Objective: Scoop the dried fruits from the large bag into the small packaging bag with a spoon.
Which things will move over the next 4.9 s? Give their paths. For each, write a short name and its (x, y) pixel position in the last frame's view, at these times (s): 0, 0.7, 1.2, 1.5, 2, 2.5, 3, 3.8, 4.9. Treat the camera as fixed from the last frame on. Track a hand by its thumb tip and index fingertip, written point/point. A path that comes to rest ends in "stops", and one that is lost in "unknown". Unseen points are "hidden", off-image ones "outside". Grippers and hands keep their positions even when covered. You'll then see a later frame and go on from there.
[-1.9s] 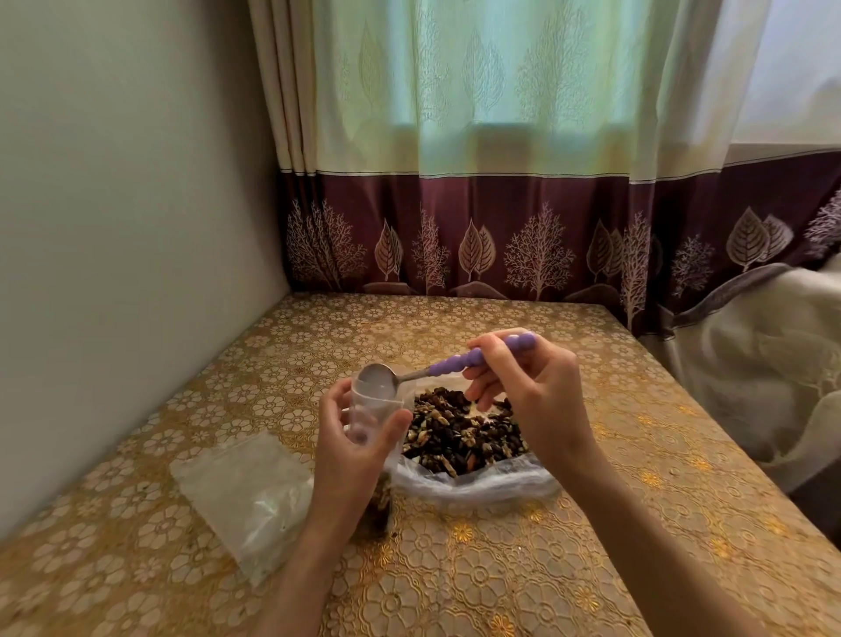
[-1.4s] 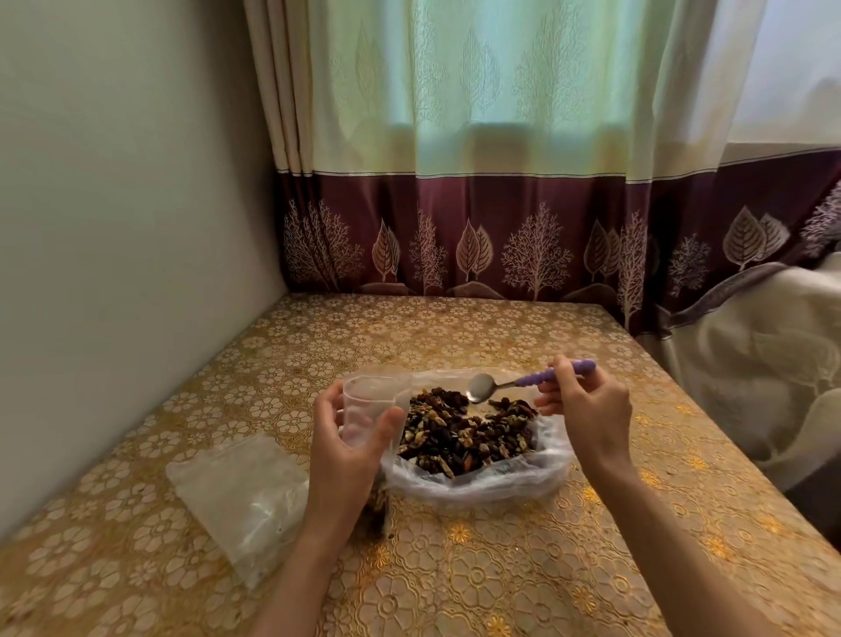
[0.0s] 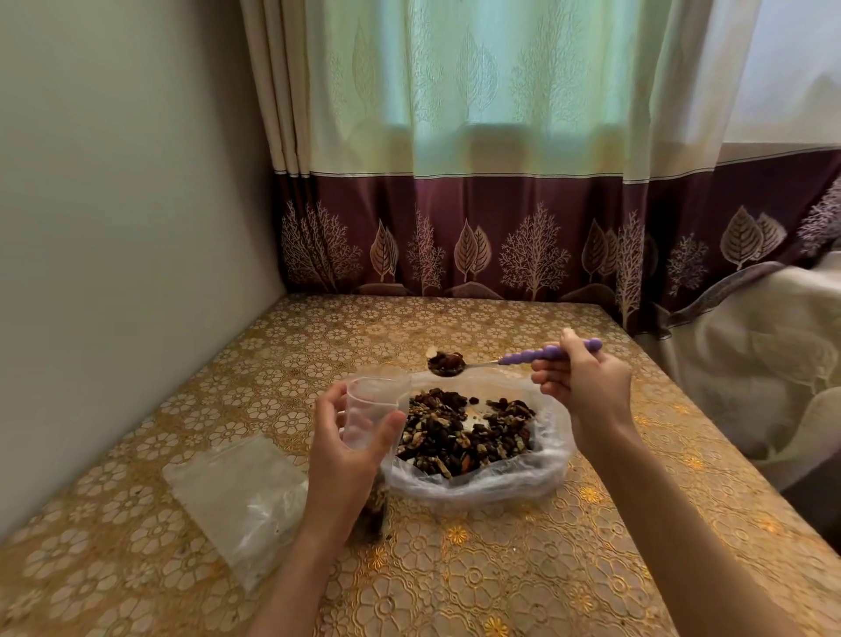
metal spoon with purple handle: (514, 357) (441, 356) (521, 390) (516, 391) (500, 399) (497, 368) (449, 361) (518, 400) (511, 365)
right hand: (565, 331)/(544, 352) (485, 323)/(465, 342) (547, 362)/(539, 376) (536, 368)/(524, 384) (534, 383)/(517, 398) (549, 348)/(527, 366) (489, 329)/(477, 351) (541, 387)/(525, 399) (558, 345)/(538, 363)

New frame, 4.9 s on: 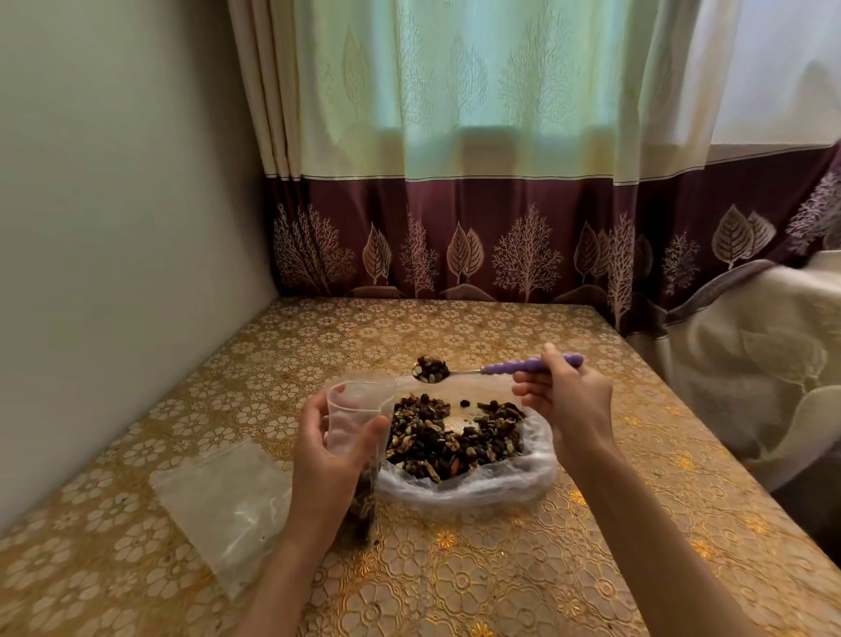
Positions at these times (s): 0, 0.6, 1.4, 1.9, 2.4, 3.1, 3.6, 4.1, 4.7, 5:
metal spoon with purple handle: (498, 368) (432, 363) (493, 401) (480, 404) (477, 358) (448, 355) (500, 390) (485, 406) (486, 384) (479, 355)
right hand: (545, 347)/(524, 365) (478, 334)/(460, 354) (515, 382)/(495, 399) (524, 385)/(497, 403) (532, 334)/(502, 356) (505, 338)/(479, 348) (534, 355)/(512, 376) (520, 369)/(501, 396) (535, 354)/(513, 376) (540, 322)/(510, 347)

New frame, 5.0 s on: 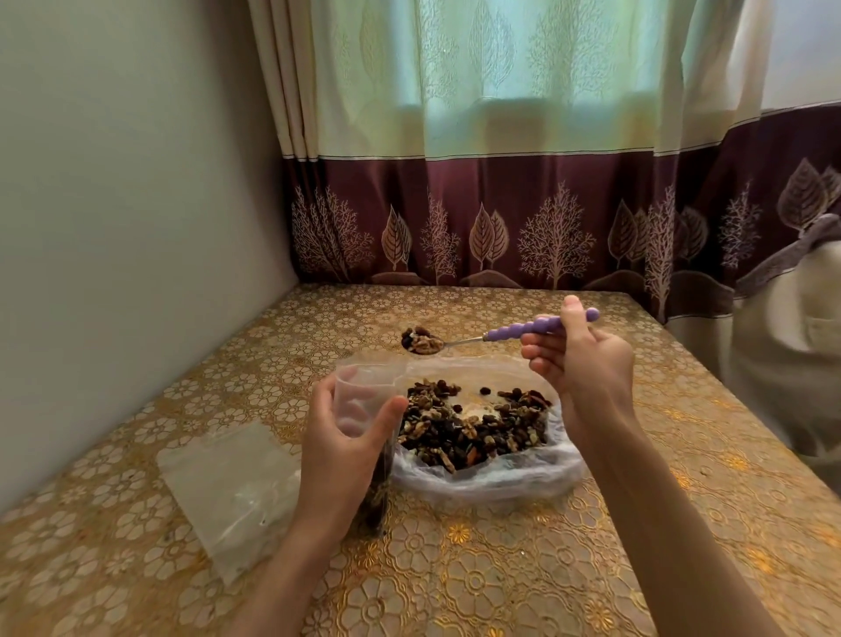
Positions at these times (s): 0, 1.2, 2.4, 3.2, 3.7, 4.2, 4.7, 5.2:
metal spoon with purple handle: (499, 334) (520, 375) (494, 356) (441, 345) (524, 362) (491, 388) (495, 388) (489, 339)
right hand: (570, 297)/(534, 324) (552, 339)/(533, 362) (553, 332)/(528, 354) (503, 314)/(479, 327) (567, 322)/(546, 346) (534, 355)/(510, 382) (547, 361)/(526, 383) (558, 306)/(527, 332)

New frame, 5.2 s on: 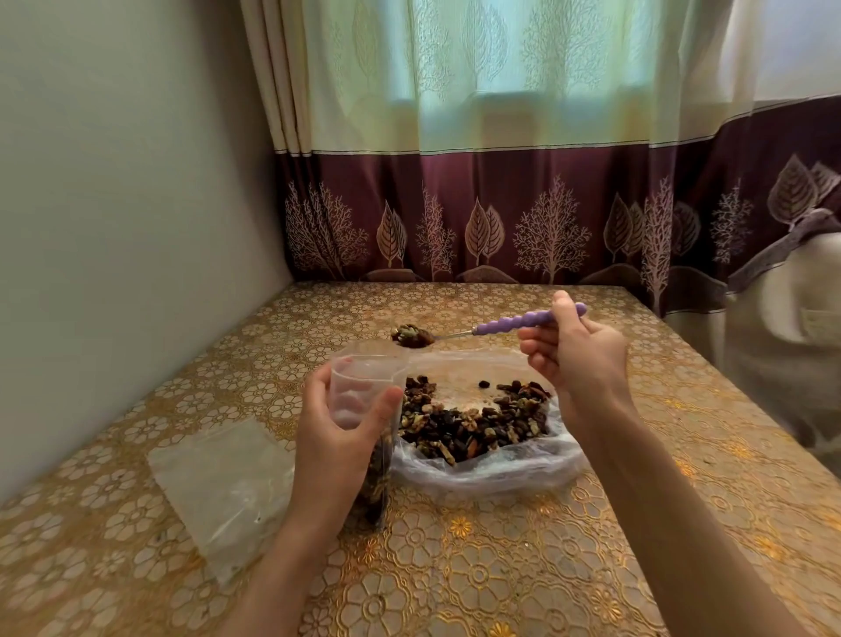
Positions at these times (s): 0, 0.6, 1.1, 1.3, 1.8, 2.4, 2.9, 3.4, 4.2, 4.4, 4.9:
metal spoon with purple handle: (489, 327) (435, 330) (503, 363) (493, 368) (471, 385) (487, 338) (437, 324) (476, 314) (486, 386) (489, 389) (490, 367)
left hand: (397, 392)/(356, 355) (395, 391)/(349, 353) (386, 386)/(343, 354) (384, 384)/(345, 355) (385, 385)/(340, 350) (394, 390)/(344, 350) (390, 390)/(330, 347) (385, 385)/(344, 356) stops
right hand: (558, 293)/(528, 319) (501, 284)/(474, 314) (541, 324)/(518, 348) (526, 337)/(501, 364) (516, 351)/(494, 375) (548, 302)/(519, 330) (508, 279)/(477, 312) (544, 283)/(510, 308) (532, 347)/(511, 374) (531, 348)/(511, 377) (546, 331)/(525, 357)

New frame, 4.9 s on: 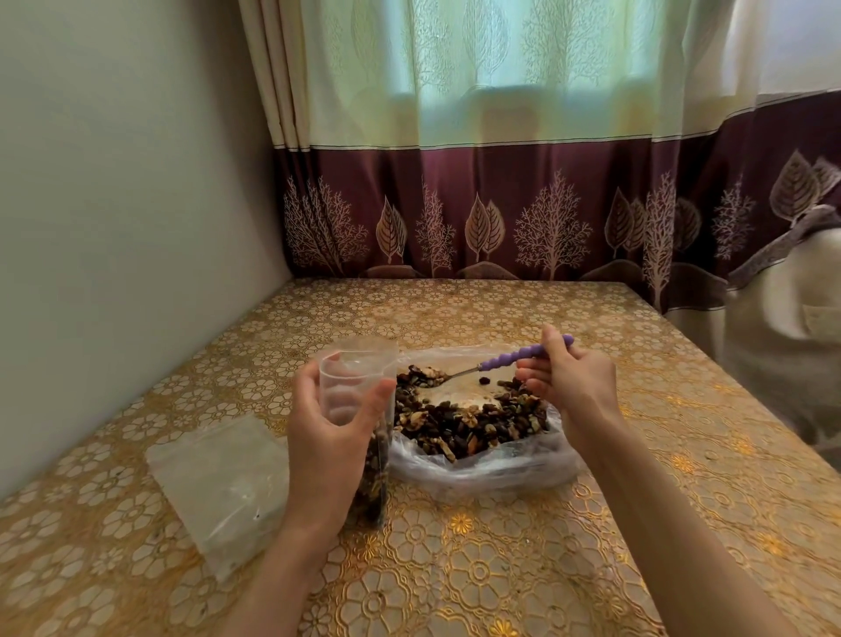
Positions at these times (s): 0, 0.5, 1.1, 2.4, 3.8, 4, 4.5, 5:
metal spoon with purple handle: (491, 363) (461, 310) (472, 304) (499, 364) (491, 364) (475, 374) (467, 380) (477, 316)
small clear zip bag with dried fruit: (360, 433) (363, 433) (361, 434) (361, 432) (343, 431) (348, 433) (354, 435) (358, 435)
left hand: (391, 383)/(345, 348) (393, 386)/(344, 345) (394, 390)/(338, 342) (395, 382)/(344, 342) (366, 371)/(327, 349) (370, 374)/(328, 346) (381, 377)/(342, 349) (385, 381)/(341, 346)
right hand: (547, 326)/(526, 352) (537, 262)/(502, 297) (546, 268)/(509, 294) (554, 324)/(528, 354) (525, 321)/(505, 350) (508, 333)/(487, 366) (516, 350)/(493, 375) (548, 287)/(512, 312)

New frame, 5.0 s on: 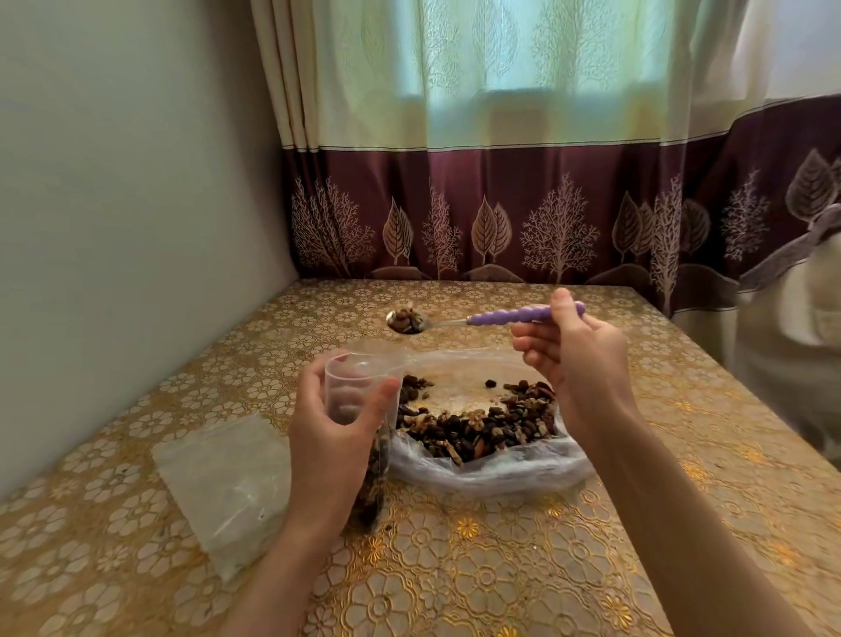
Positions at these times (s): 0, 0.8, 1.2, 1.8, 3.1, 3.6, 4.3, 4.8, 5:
metal spoon with purple handle: (485, 318) (457, 308) (487, 368) (464, 419) (464, 419) (465, 421) (467, 378) (451, 380) (460, 376)
left hand: (393, 382)/(349, 347) (387, 379)/(342, 345) (378, 372)/(337, 345) (373, 368)/(331, 344) (392, 381)/(348, 343) (390, 382)/(350, 346) (381, 375)/(350, 356) (375, 373)/(346, 353) (379, 375)/(347, 348)
right hand: (557, 290)/(521, 315) (531, 271)/(496, 299) (523, 346)/(501, 364) (398, 485)/(396, 479) (394, 338)/(398, 343) (467, 433)/(505, 458) (482, 365)/(467, 380) (480, 375)/(467, 383) (493, 366)/(482, 374)

